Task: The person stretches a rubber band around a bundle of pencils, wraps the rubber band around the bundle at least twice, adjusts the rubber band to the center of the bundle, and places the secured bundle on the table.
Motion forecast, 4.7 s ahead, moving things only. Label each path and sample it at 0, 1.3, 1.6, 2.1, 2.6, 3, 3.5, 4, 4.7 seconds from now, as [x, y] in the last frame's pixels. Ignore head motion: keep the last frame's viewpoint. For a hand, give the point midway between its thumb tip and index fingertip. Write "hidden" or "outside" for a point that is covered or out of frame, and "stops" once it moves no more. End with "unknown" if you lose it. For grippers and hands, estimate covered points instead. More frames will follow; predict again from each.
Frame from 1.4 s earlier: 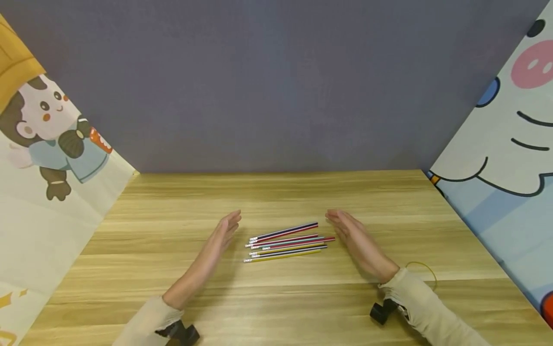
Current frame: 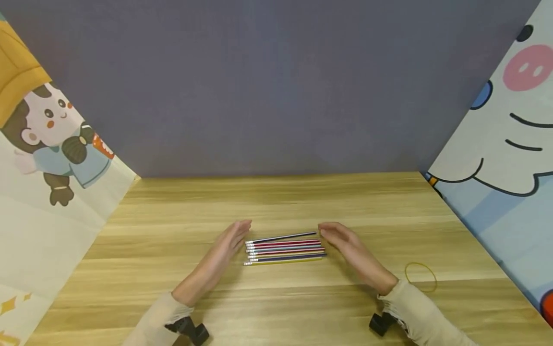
bundle of striped pencils: [285, 249] [287, 254] [288, 254] [288, 258] [288, 258] [289, 258] [289, 259] [290, 264] [291, 265]
left hand: [245, 224] [252, 227] [254, 228] [256, 230] [268, 251] [271, 264] [270, 263] [270, 266] [276, 271]
right hand: [323, 229] [322, 227] [314, 231] [310, 242] [315, 253] [313, 261] [312, 263] [315, 268] [318, 272]

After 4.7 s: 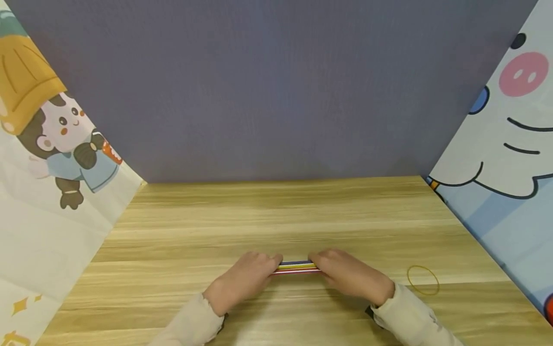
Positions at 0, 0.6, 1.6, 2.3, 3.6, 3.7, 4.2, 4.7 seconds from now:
bundle of striped pencils: [294, 267] [291, 263] [292, 277] [287, 274] [287, 270] [283, 266] [281, 263] [276, 265]
left hand: [278, 273] [294, 282] [318, 291] [317, 285] [311, 275] [308, 274] [295, 274] [304, 261]
right hand: [320, 274] [304, 247] [306, 229] [302, 239] [304, 238] [303, 239] [308, 236] [379, 249]

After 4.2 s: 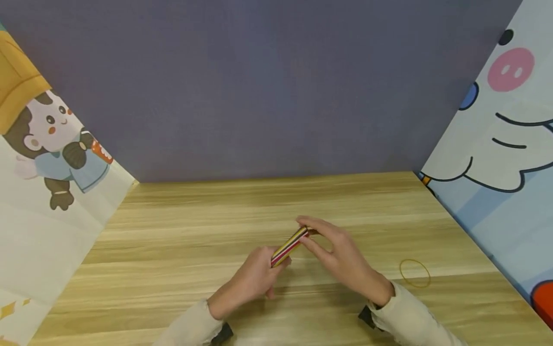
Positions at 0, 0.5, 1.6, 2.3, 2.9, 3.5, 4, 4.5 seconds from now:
bundle of striped pencils: [276, 260] [271, 262] [277, 269] [277, 268] [279, 269] [287, 280] [275, 266] [271, 257]
yellow rubber band: [415, 273] hidden [409, 254] [393, 248] [348, 252] [296, 235] [292, 237] [297, 224]
left hand: [289, 270] [298, 257] [308, 268] [304, 269] [308, 268] [316, 290] [302, 272] [296, 258]
right hand: [302, 233] [372, 245] [411, 242] [404, 247] [346, 255] [291, 239] [305, 242] [315, 228]

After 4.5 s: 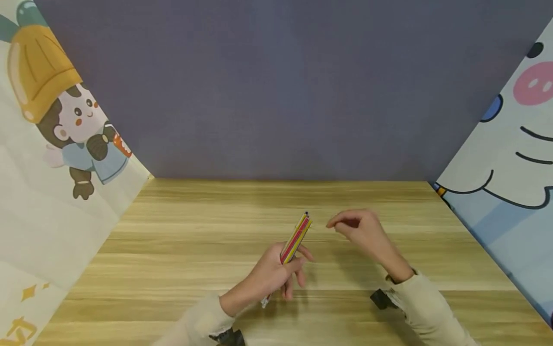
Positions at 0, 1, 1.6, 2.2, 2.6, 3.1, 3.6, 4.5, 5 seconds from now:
bundle of striped pencils: [286, 259] [269, 256] [275, 251] [273, 245] [278, 248] [282, 254] [283, 266] [268, 255] [292, 236]
yellow rubber band: [314, 227] [298, 248] [303, 245] [305, 233] [304, 240] [310, 248] [314, 264] [300, 242] [319, 230]
left hand: [311, 261] [274, 261] [280, 257] [283, 244] [283, 246] [287, 257] [284, 266] [266, 257] [287, 239]
right hand: [331, 232] [299, 271] [304, 273] [311, 241] [306, 258] [310, 264] [318, 275] [313, 242] [321, 226]

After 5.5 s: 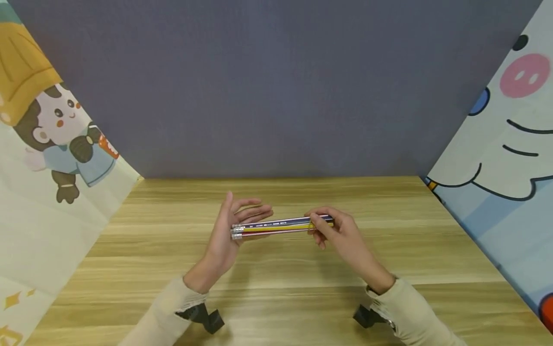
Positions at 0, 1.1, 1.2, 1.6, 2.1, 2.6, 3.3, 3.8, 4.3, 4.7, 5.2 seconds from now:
bundle of striped pencils: [283, 227] [290, 231] [290, 229] [291, 229] [294, 232] [296, 237] [297, 254] [299, 248] [299, 257] [296, 266] [299, 258]
yellow rubber band: [311, 224] [309, 231] [311, 227] [310, 227] [311, 230] [313, 236] [308, 256] [309, 248] [312, 257] [310, 257] [307, 258]
left hand: [248, 200] [261, 211] [262, 211] [264, 213] [267, 216] [271, 219] [277, 225] [279, 226] [287, 233] stops
right hand: [312, 218] [311, 227] [315, 226] [315, 227] [317, 231] [318, 236] [309, 256] [315, 255] [304, 265] [298, 272] [298, 269]

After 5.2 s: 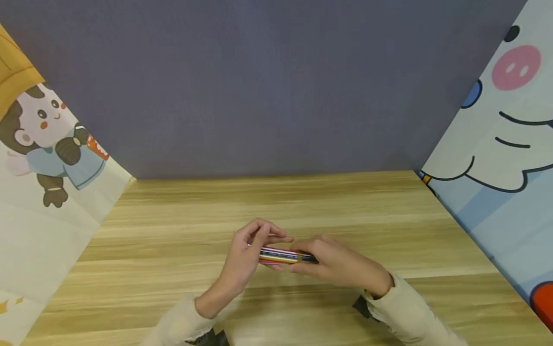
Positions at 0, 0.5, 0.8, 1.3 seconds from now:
left hand: [277, 231] [276, 231] [285, 243] unknown

